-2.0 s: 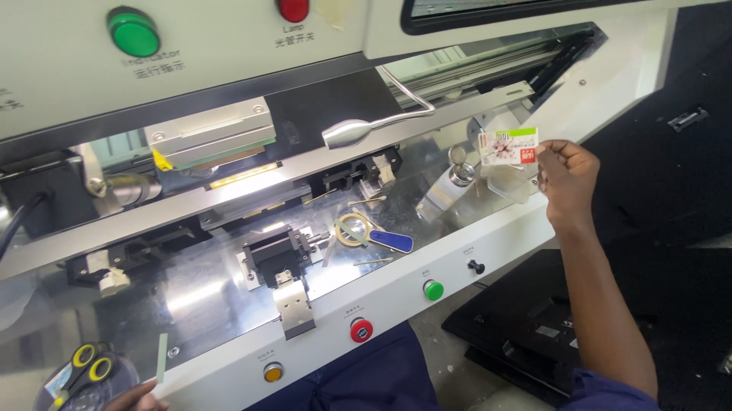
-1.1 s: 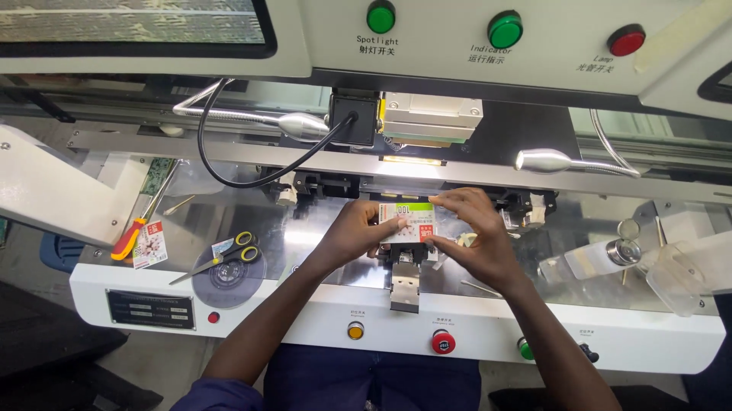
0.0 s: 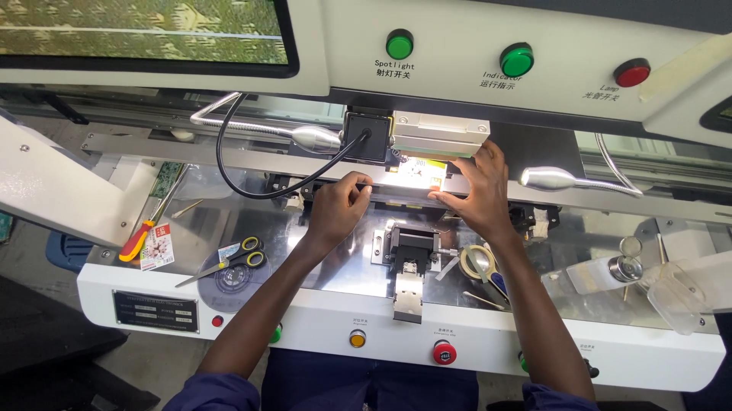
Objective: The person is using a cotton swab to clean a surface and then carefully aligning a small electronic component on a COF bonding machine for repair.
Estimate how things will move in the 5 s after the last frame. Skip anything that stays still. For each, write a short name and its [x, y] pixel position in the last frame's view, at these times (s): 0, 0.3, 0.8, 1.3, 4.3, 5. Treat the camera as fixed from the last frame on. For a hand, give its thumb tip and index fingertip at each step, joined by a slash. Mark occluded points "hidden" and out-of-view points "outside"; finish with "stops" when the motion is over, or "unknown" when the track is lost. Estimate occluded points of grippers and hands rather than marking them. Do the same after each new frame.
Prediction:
dark glass LCD panel: [528, 148] [516, 146] [509, 139] [501, 147] [503, 144] [504, 135]
left hand: [366, 190]/[370, 183] [352, 165]/[354, 164] [355, 164]/[350, 167] [347, 161]/[348, 175] [350, 160]/[348, 171] [353, 154]/[352, 171]
right hand: [429, 190]/[447, 160] [499, 187]/[510, 172] [569, 179]/[590, 163] [580, 165]/[585, 171] [594, 179]/[595, 185] [591, 169]/[583, 172]

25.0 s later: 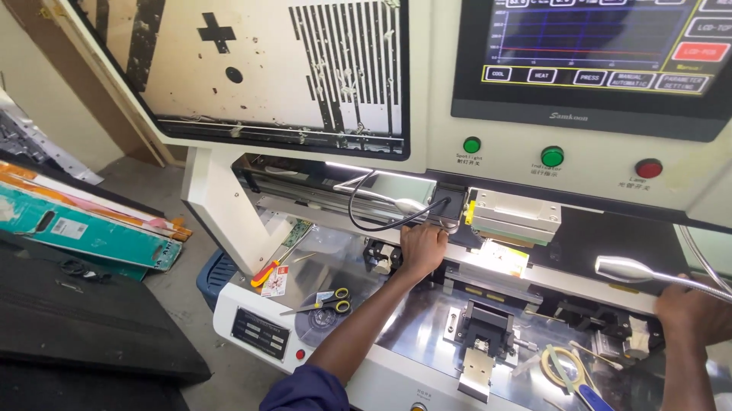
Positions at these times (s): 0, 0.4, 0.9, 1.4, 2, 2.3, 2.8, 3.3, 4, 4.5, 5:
right hand: [682, 276]/[682, 280] [681, 273]/[683, 282] [680, 271]/[682, 279] [680, 272]/[685, 279] [689, 271]/[687, 284] [687, 272]/[685, 281] [690, 271]/[688, 280] [692, 272]/[692, 276] [692, 272]/[691, 277] [693, 272]/[690, 277] [709, 280]/[721, 276]

